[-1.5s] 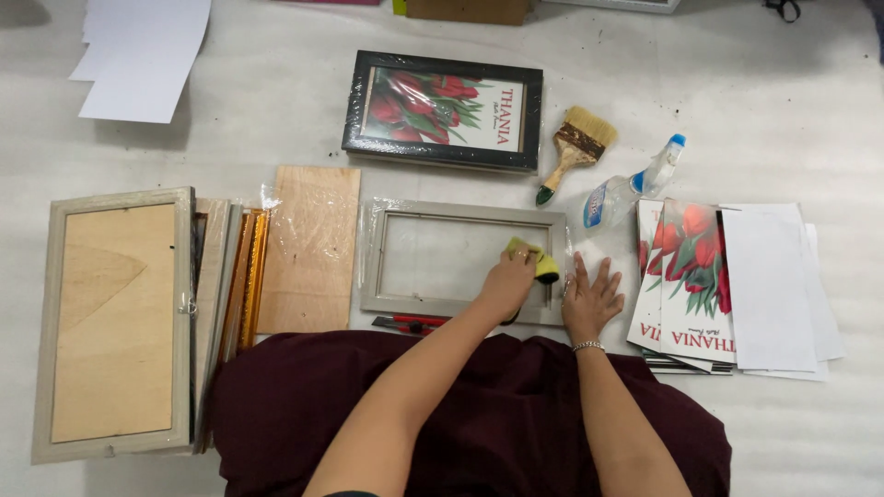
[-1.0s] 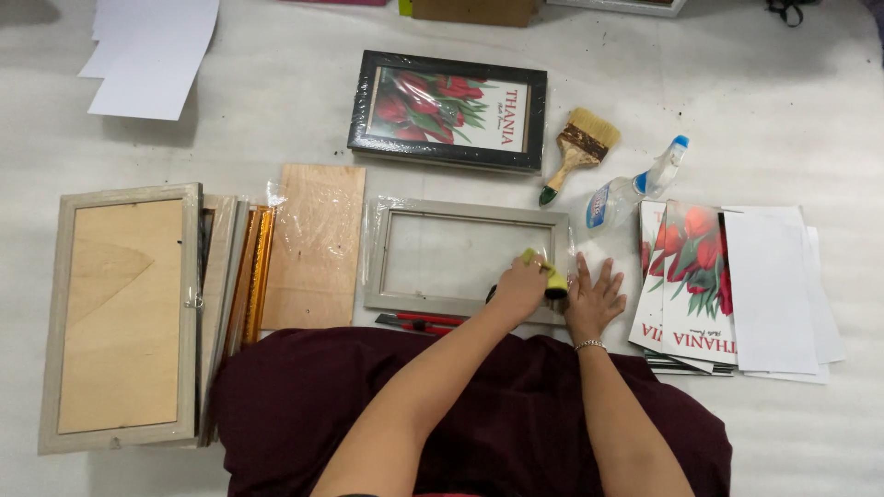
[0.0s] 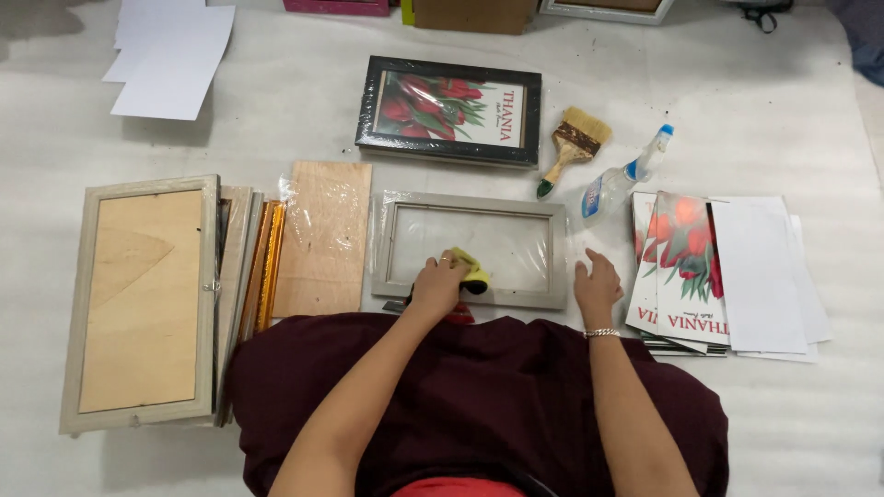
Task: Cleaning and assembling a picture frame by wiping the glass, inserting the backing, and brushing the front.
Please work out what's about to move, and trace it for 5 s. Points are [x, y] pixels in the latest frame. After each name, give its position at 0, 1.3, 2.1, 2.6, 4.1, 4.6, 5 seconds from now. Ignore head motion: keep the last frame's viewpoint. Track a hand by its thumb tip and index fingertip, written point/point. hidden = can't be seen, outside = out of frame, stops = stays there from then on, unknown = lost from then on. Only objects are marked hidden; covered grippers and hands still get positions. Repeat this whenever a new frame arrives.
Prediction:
yellow-green cleaning cloth: [467, 272] [595, 279] stops
tulip print sheet with gray back: [688, 268] [688, 268] [688, 268] [686, 260] [611, 354] [482, 298] [472, 259]
left hand: [450, 285]/[465, 271] [385, 289]/[367, 268] [368, 280]/[356, 250] [381, 280]/[364, 251] [388, 270]/[376, 248] [385, 250]/[412, 257] [406, 270]/[392, 243]
right hand: [579, 264]/[586, 250] [546, 293]/[561, 274] [610, 271]/[618, 255] [644, 293]/[674, 278] [657, 361]/[646, 329] [576, 268]/[587, 254] [543, 296]/[567, 260]

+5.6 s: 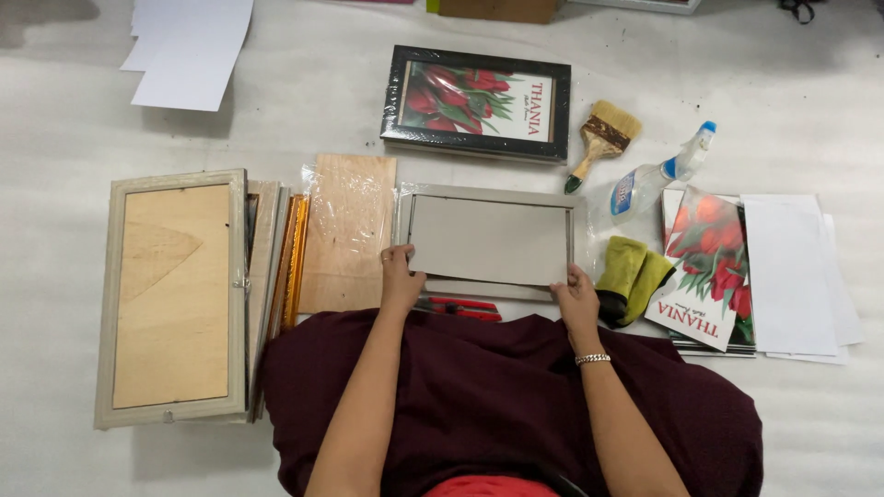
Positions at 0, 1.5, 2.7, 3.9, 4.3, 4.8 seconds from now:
clear plastic sheet: [348, 213] [348, 215] [485, 246] [489, 239] [490, 240] [483, 243]
left hand: [420, 276]/[413, 249] [374, 244]/[342, 226] [528, 302]/[559, 278] [440, 283]/[435, 252] [427, 271]/[411, 239] [398, 253]/[383, 236]
right hand: [557, 286]/[571, 266] [546, 277]/[555, 253] [564, 264]/[558, 249] [545, 271]/[550, 251] [542, 278]/[550, 255] [517, 279]/[527, 258]

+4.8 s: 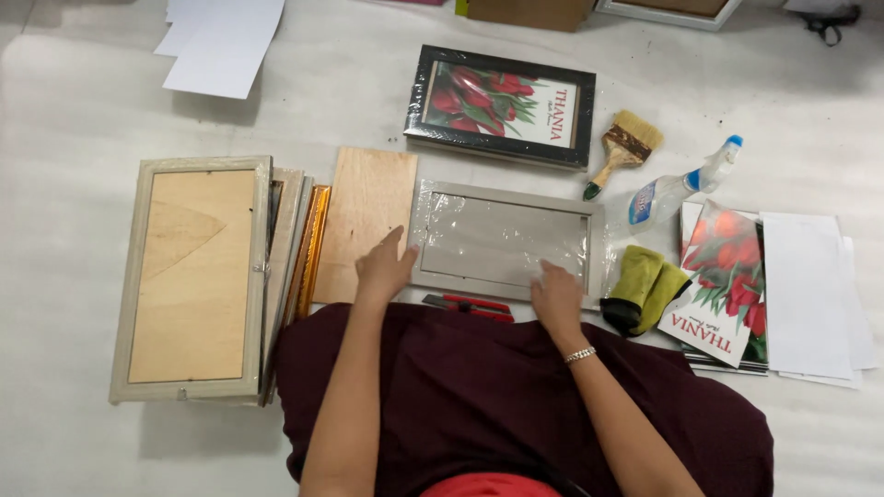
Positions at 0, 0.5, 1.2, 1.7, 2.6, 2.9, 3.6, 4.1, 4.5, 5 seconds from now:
plywood backing board: [366, 224] [368, 223] [372, 218] [449, 134] [423, 230] [429, 222] [475, 228] [497, 235] stops
left hand: [415, 249]/[400, 232] [346, 262]/[333, 240] [352, 259]/[336, 239] [357, 229]/[369, 227] [362, 236]/[355, 228] [366, 218]/[356, 216] [411, 225]/[394, 217] [436, 235]/[420, 231] [442, 240]/[416, 224] [443, 242]/[420, 220]
right hand: [531, 281]/[541, 261] [388, 291]/[389, 268] [394, 254]/[396, 251] [508, 223]/[507, 210] [556, 276]/[557, 255] [556, 277]/[558, 257] [555, 279]/[559, 256] [557, 275]/[570, 245] stops

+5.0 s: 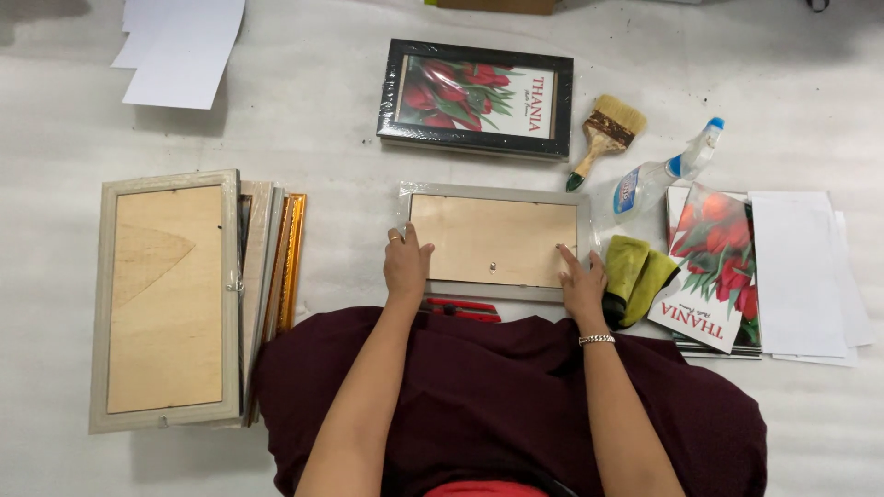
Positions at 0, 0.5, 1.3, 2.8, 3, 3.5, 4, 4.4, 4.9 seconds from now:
left hand: [432, 247]/[408, 226] [429, 286]/[401, 236] [414, 264]/[405, 242] [458, 291]/[450, 245] [461, 292]/[440, 257] [457, 285]/[427, 244] [444, 281]/[425, 245] [454, 282]/[452, 262] [450, 277]/[455, 265]
right hand: [558, 275]/[560, 247] [560, 271]/[561, 246] [561, 271]/[562, 246] [563, 272]/[561, 247] [562, 272]/[561, 248] [563, 272]/[562, 248] [571, 267]/[569, 244] [540, 289]/[544, 281] [541, 288]/[543, 283]

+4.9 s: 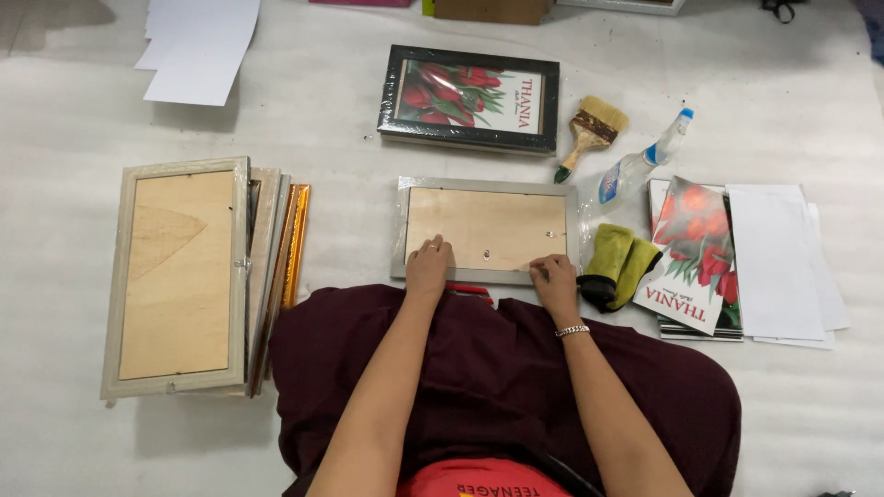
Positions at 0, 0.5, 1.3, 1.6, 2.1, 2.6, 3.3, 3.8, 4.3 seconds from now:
left hand: [443, 259]/[447, 248] [445, 257]/[449, 250] [447, 257]/[449, 250] [448, 256]/[450, 249] [450, 258]/[452, 248] [457, 266]/[450, 248] stops
right hand: [530, 271]/[531, 266] [532, 271]/[533, 267] [527, 278]/[532, 266] [525, 278]/[532, 266] [529, 275]/[534, 266] [556, 249]/[569, 238] [552, 257]/[566, 238] [551, 222]/[558, 225] [528, 198]/[534, 210]

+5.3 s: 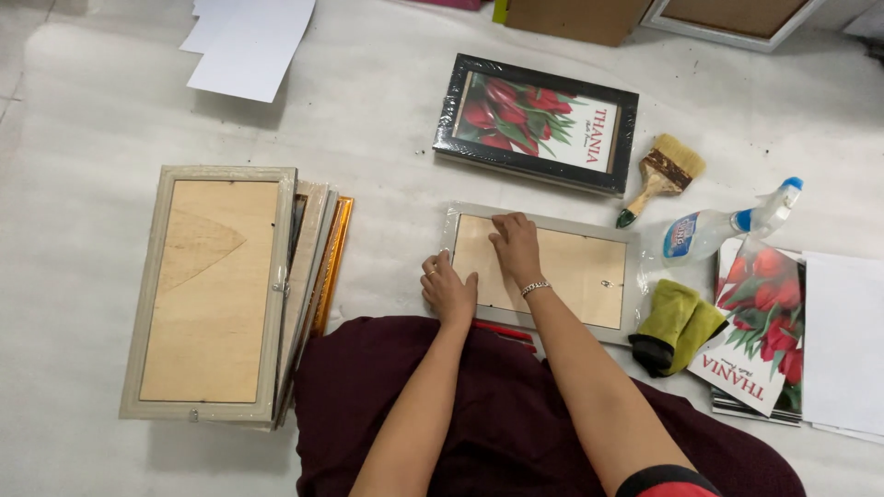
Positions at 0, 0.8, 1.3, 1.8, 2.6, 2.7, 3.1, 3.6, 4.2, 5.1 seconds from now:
wide wooden paintbrush: [663, 174] [663, 174] [663, 168] [675, 171] [654, 247] [657, 240] [672, 301] [657, 305] [635, 270] [594, 308]
left hand: [475, 277]/[447, 254] [474, 276]/[458, 255] [473, 274]/[448, 244] [468, 278]/[431, 248] [442, 266]/[410, 251] [442, 267]/[411, 251] [466, 278]/[422, 247] [490, 311]/[444, 250] [481, 319]/[446, 252] [449, 255]/[412, 227]
right hand: [490, 237]/[494, 219] [532, 285]/[544, 254] [608, 230]/[620, 209] [655, 212]/[665, 206] [614, 292]/[617, 299] [634, 291]/[634, 298] [695, 289]/[717, 305] [645, 305]/[647, 274] [605, 262]/[625, 252] [586, 324]/[582, 300]

